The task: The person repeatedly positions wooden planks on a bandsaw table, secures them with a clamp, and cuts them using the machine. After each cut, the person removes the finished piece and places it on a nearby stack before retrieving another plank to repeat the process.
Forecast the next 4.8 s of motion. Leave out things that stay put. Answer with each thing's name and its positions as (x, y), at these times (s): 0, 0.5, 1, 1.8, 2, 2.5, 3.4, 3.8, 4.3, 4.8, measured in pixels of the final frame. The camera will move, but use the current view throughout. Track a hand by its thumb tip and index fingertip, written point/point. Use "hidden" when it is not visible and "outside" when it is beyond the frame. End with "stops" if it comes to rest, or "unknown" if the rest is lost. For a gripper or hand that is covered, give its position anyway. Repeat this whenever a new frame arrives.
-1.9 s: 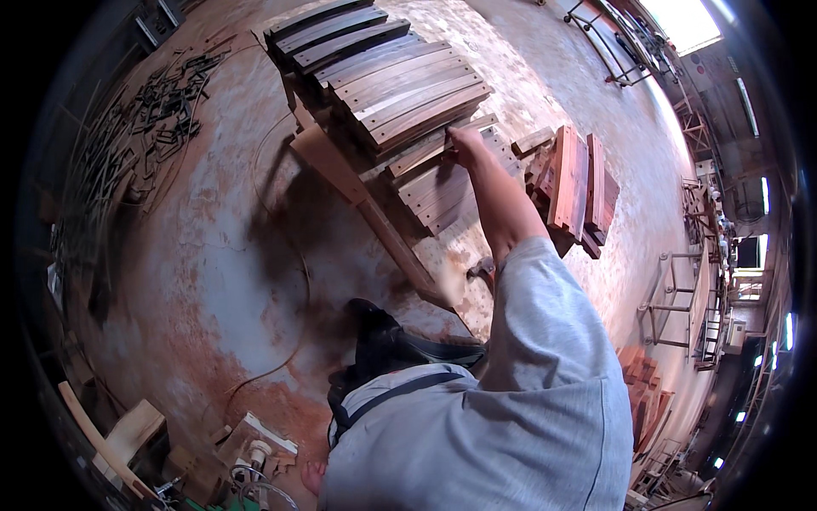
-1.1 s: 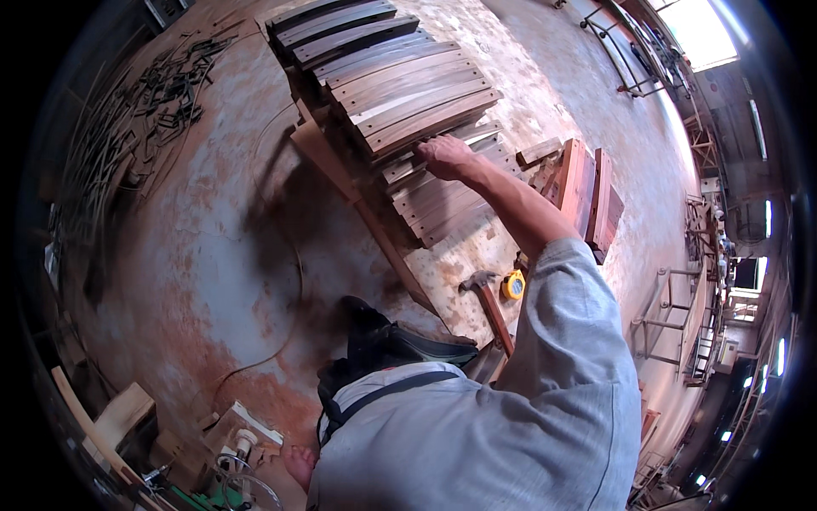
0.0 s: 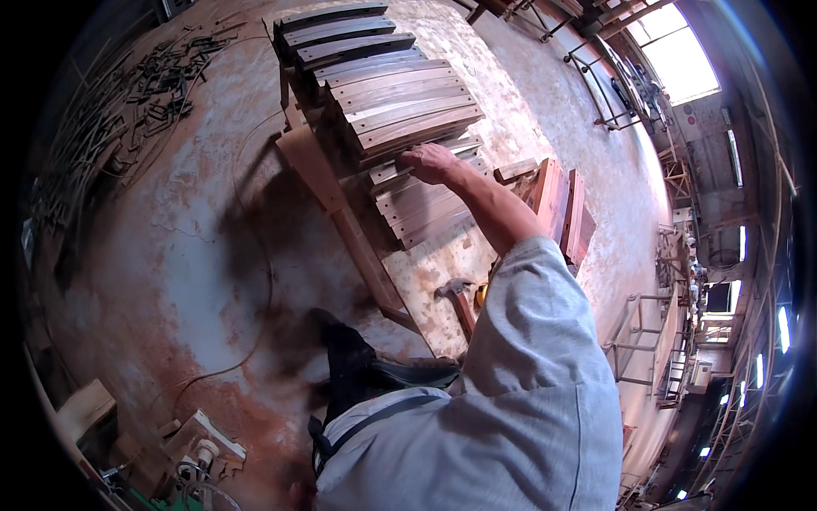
left hand: (300, 476)/(297, 476) (307, 476)/(302, 474) (350, 477)/(351, 474) outside outside outside outside outside outside outside
right hand: (414, 169)/(402, 162) (416, 173)/(406, 153) (326, 227)/(311, 213) (243, 452)/(238, 446) (239, 464)/(237, 456) (277, 503)/(277, 504) outside outside outside outside

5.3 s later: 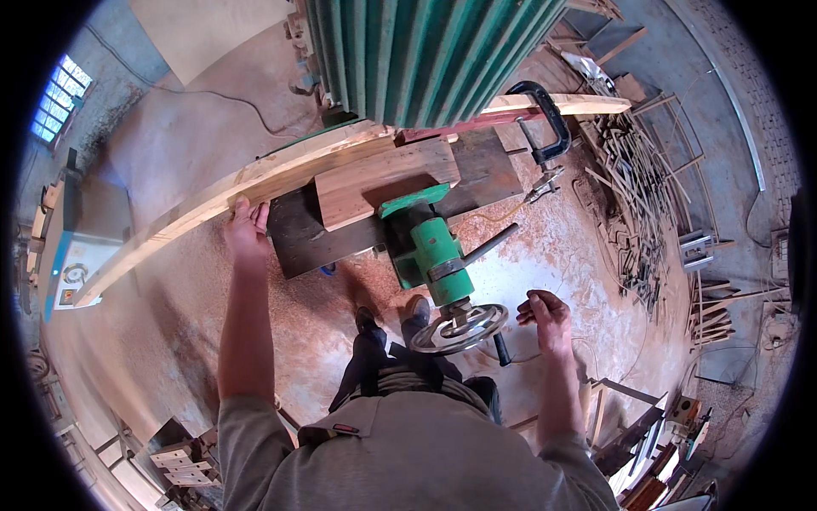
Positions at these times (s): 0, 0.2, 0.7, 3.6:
metal clamp lever: (490, 244) (490, 244) (486, 248) (385, 274)
right hand: (535, 297)/(527, 294) (535, 292)/(527, 289) (539, 217)/(514, 218) (778, 350)/(771, 331)

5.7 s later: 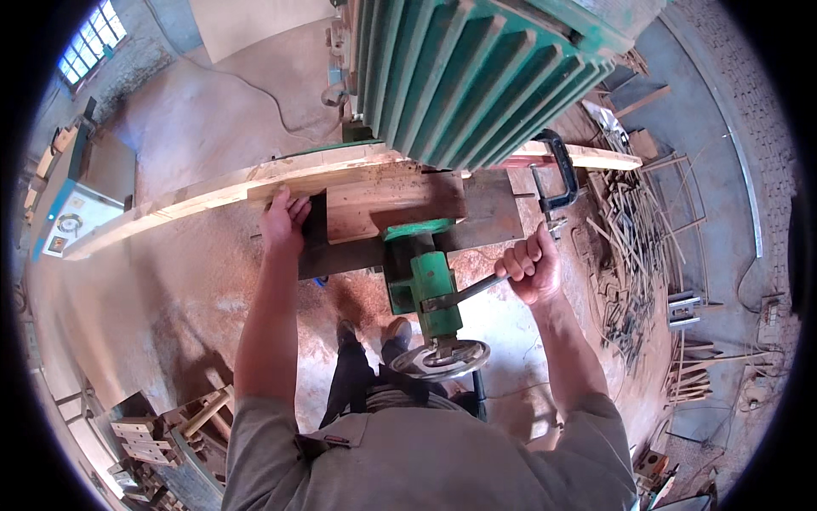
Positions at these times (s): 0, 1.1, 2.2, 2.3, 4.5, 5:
wooden plank with square holes: (337, 178) (278, 251) (306, 179) (308, 179) (336, 174) (330, 175)
metal clamp lever: (483, 285) (381, 301) stops
left hand: (284, 189)/(287, 189) (201, 284)/(193, 256) (230, 195)/(232, 191) (234, 195)/(236, 191) (252, 193)/(260, 191) (255, 189)/(263, 188)
right hand: (534, 230)/(521, 262) (263, 256)/(262, 244) (464, 318)/(448, 298) (479, 318)/(465, 300) unknown

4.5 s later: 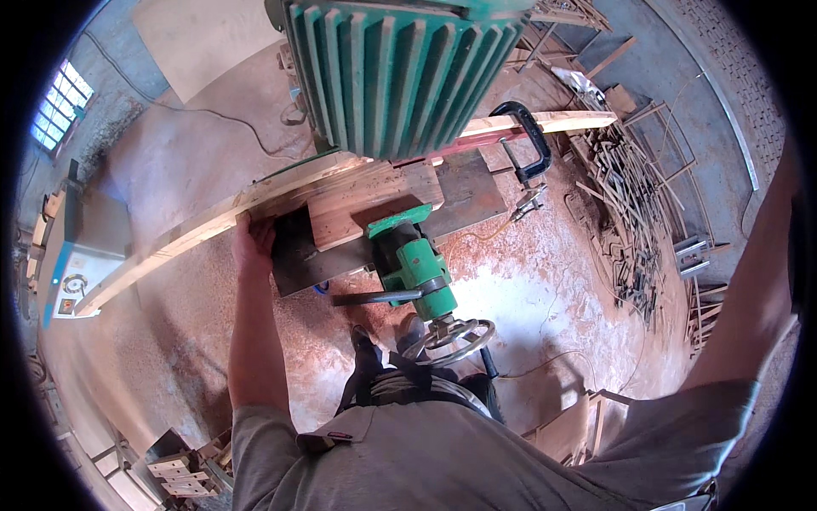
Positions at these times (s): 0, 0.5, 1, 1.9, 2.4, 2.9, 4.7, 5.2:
wooden plank with square holes: (317, 187) (311, 189) (310, 187) (311, 189) (313, 187) (317, 186) (530, 371) (588, 445)
left hand: (242, 219)/(249, 217) (244, 215)/(251, 214) (245, 214)/(251, 212) (242, 215)/(251, 215) (243, 214)/(253, 213) (243, 219)/(249, 218) (430, 393)/(435, 362) (557, 421)/(563, 412)

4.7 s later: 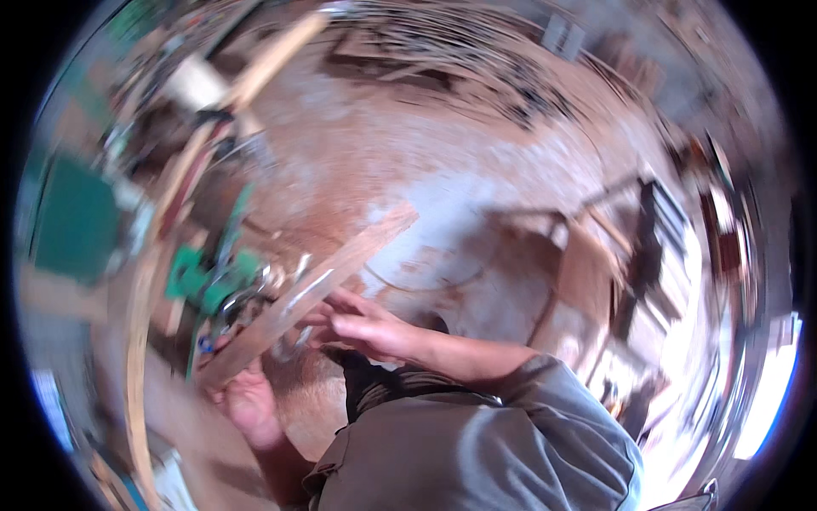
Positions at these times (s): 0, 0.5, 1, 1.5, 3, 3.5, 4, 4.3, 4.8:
wooden plank with square holes: (306, 294) (578, 278) (645, 328) (640, 323) hidden hidden hidden hidden hidden
wooden plank with square holes: hidden hidden hidden hidden outside outside outside outside (269, 504)
left hand: (217, 379)/(206, 353) (496, 290)/(497, 275) (414, 284)/(413, 280) (348, 320)/(347, 324) outside outside outside outside outside
right hand: (338, 314)/(315, 291) (586, 281)/(578, 279) (648, 322)/(642, 324) (645, 317)/(639, 322) (388, 382)/(395, 382) (386, 388)/(392, 386) (352, 420)/(358, 415) outside (300, 458)/(284, 453)

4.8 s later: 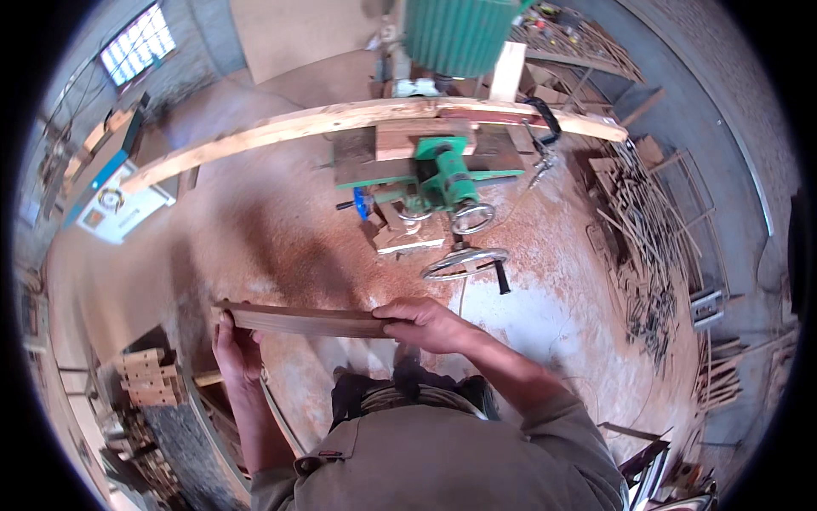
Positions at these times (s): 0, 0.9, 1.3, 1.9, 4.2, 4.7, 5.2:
wooden plank with square holes: (309, 321) (338, 123) (349, 122) (377, 126) stops
left hand: (220, 314)/(227, 300) (271, 137)/(282, 132) (290, 129)/(294, 129) (319, 132)/(320, 134) (327, 132)/(326, 138) stops
right hand: (389, 328)/(378, 311) (541, 232)/(532, 237) (534, 230)/(526, 236) (532, 231)/(525, 236) unknown

